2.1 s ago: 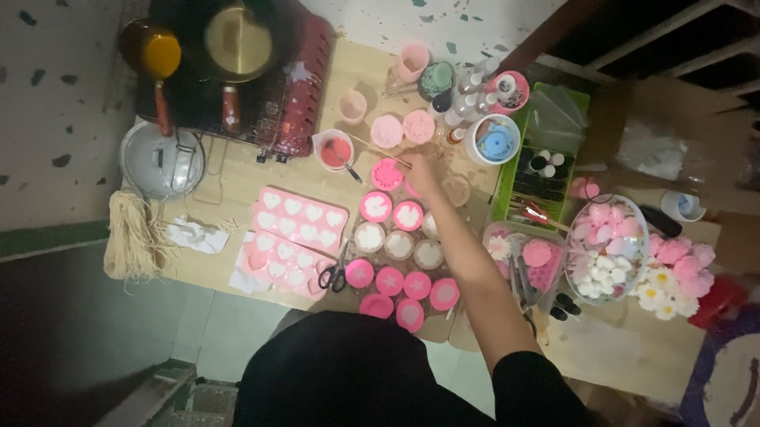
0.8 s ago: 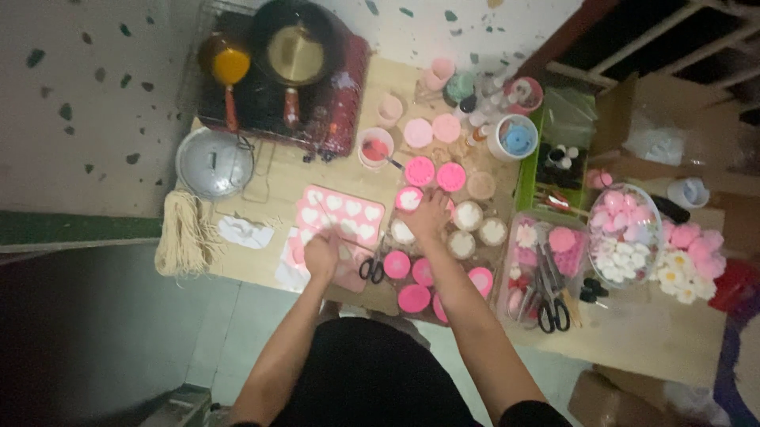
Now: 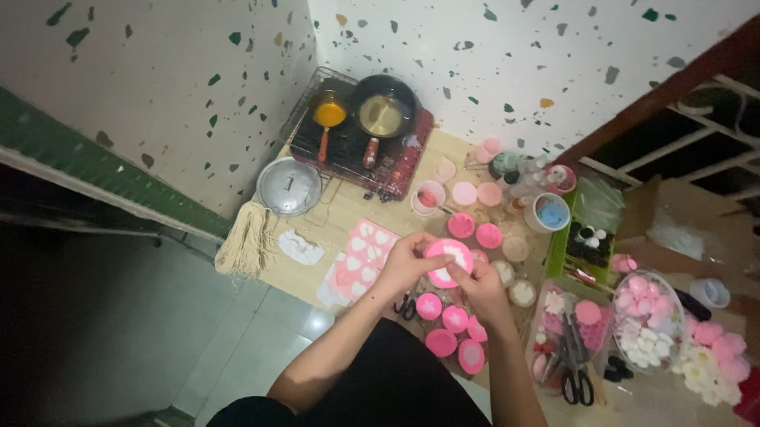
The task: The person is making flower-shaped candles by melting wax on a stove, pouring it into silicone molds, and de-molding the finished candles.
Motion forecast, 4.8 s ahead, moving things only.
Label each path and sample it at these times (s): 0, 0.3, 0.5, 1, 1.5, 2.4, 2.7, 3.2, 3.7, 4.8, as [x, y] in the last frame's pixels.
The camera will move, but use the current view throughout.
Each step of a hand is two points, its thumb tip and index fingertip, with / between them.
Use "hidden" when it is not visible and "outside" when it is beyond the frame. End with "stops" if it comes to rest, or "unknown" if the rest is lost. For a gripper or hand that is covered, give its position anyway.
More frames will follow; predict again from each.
round pink mold with white wax: [448, 262] [445, 282] [440, 295] [432, 294] [393, 279] [336, 305] [332, 306] [339, 313] [346, 306] [359, 271]
small plastic measuring cup of pink wax: [429, 196] [429, 196] [429, 196] [429, 196] [429, 196] [429, 196] [429, 196] [426, 210] [419, 206] [451, 218]
small white bowl: [424, 205] [424, 205] [424, 205] [424, 205] [424, 205] [424, 205] [424, 205] [423, 213] [418, 208] [449, 218]
left hand: [446, 258]/[443, 250] [441, 279]/[446, 279] [437, 292]/[442, 291] [424, 285]/[432, 288] [394, 276]/[399, 272] [335, 294]/[340, 295] [320, 284]/[335, 293] [327, 286]/[342, 297] [335, 282]/[348, 291] [404, 243]/[411, 243]
right hand: [454, 266]/[451, 274] [455, 286]/[452, 300] [449, 301]/[452, 320] [452, 306]/[443, 316] [436, 263]/[436, 258] [436, 196]/[440, 196] [437, 196]/[437, 191] [414, 223]/[437, 198] [406, 217]/[427, 200] [431, 225]/[454, 210]

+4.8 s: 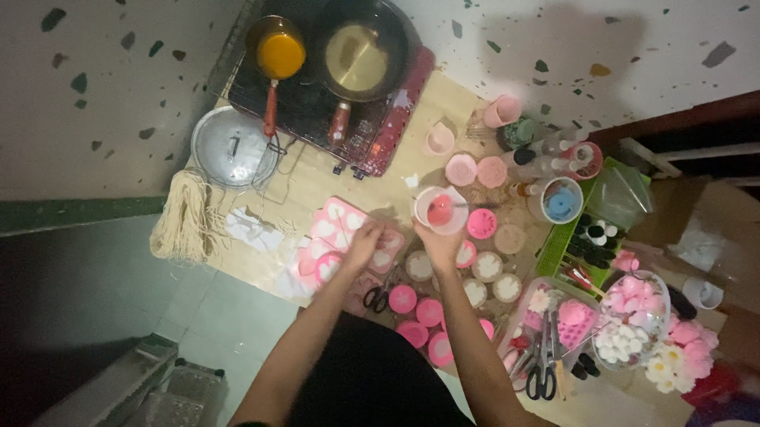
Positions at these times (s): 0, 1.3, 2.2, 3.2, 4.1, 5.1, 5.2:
small plastic measuring cup of pink wax: [441, 210] [398, 203] [402, 201] [400, 197] [399, 200] [410, 203] [410, 203]
small white bowl: [437, 216] [396, 209] [399, 206] [397, 203] [396, 206] [404, 207] [404, 207]
metal spoon: [464, 205] [464, 205] [410, 179] [407, 200] [408, 204] [419, 224] [420, 227]
left hand: [381, 226]/[390, 225] [358, 196]/[357, 193] [404, 219]/[396, 187] [401, 215]/[385, 181] [399, 222]/[377, 199] [261, 388]/[261, 397] [271, 369]/[269, 378]
right hand: [414, 218]/[445, 198] [380, 212]/[404, 192] [402, 197]/[421, 162] [411, 207]/[410, 198] [408, 211]/[406, 202] [430, 263]/[426, 251] [431, 265]/[425, 251]

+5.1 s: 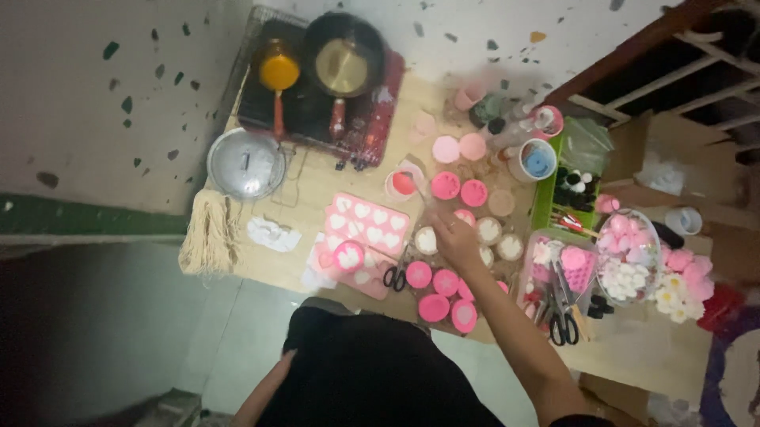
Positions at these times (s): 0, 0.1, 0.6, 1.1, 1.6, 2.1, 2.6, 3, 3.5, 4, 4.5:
small plastic measuring cup of pink wax: [403, 183] [403, 183] [403, 183] [403, 183] [403, 183] [403, 183] [403, 185] [401, 179] [469, 175] [495, 160] [393, 184]
metal spoon: [419, 192] [420, 196] [408, 184] [431, 137] [426, 153] [376, 189] [319, 228] [316, 238] [320, 236] [338, 224] [338, 222]
left hand: [302, 395]/[303, 406] [309, 372]/[308, 384] [417, 211]/[421, 215] [384, 229]/[382, 226] [387, 227]/[385, 223] [405, 201]/[416, 202] [338, 244]/[350, 246] [335, 255]/[347, 258] [339, 255]/[351, 258] [352, 249]/[360, 255] [356, 243]/[366, 248]
right hand: [436, 225]/[430, 215] [437, 228]/[429, 216] [437, 220]/[429, 211] [439, 146]/[438, 137] [432, 169]/[436, 148] [424, 219]/[417, 216] [398, 195]/[421, 185] [405, 194]/[410, 196] [480, 177]/[483, 178] [508, 171]/[512, 172] [405, 193]/[409, 192]

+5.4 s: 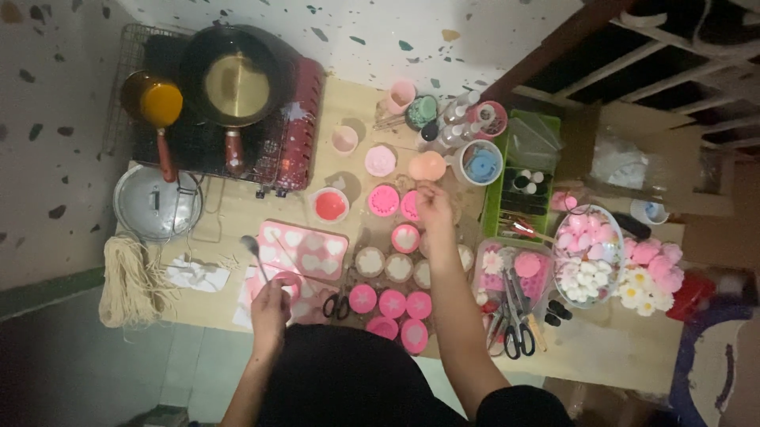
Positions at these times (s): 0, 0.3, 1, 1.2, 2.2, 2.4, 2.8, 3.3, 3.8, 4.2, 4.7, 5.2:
small plastic measuring cup of pink wax: [330, 205] [330, 205] [330, 205] [330, 205] [330, 205] [330, 205] [331, 209] [328, 199] [402, 189] [411, 184] stops
metal spoon: [256, 259] [291, 245] [328, 241] [330, 234] [221, 319] [225, 314] [234, 308] [218, 321] [226, 316] [228, 309] [236, 304] [236, 303]
pale peach rose mold: [427, 166] [421, 181] [380, 358] [373, 354] [413, 168] [409, 169] stops
left hand: [275, 284]/[291, 285] [303, 274]/[313, 282] [365, 300]/[387, 282] [358, 291]/[380, 282] [247, 343]/[268, 331] [250, 343]/[272, 330] [256, 336]/[278, 321] [244, 347]/[267, 331] [251, 342]/[275, 325] [255, 336]/[277, 320] stops
right hand: [425, 184]/[430, 177] [431, 194]/[435, 184] [423, 317]/[427, 322] [414, 316]/[410, 320] [411, 183]/[414, 175] [407, 185]/[409, 178] [339, 228]/[351, 203] [341, 208]/[350, 206] [408, 191]/[421, 195] [420, 188]/[432, 179] [419, 184]/[427, 173] [424, 181]/[427, 168]

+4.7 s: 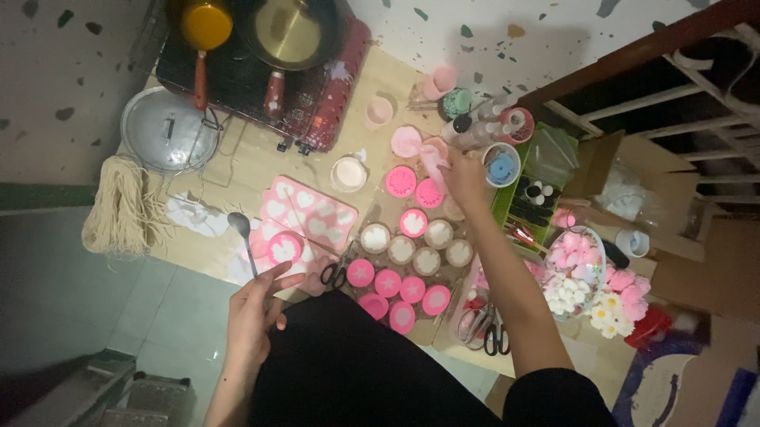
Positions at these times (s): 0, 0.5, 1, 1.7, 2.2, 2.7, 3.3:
small plastic measuring cup of pink wax: [435, 165] [437, 162] [438, 161] [439, 159] [440, 161] [454, 167] [458, 183]
right hand: [438, 168]/[448, 158] [443, 166]/[450, 153] [445, 165]/[451, 152] [444, 160]/[452, 149] [443, 161]/[450, 149] [457, 168]/[471, 163] [462, 176]/[465, 166]

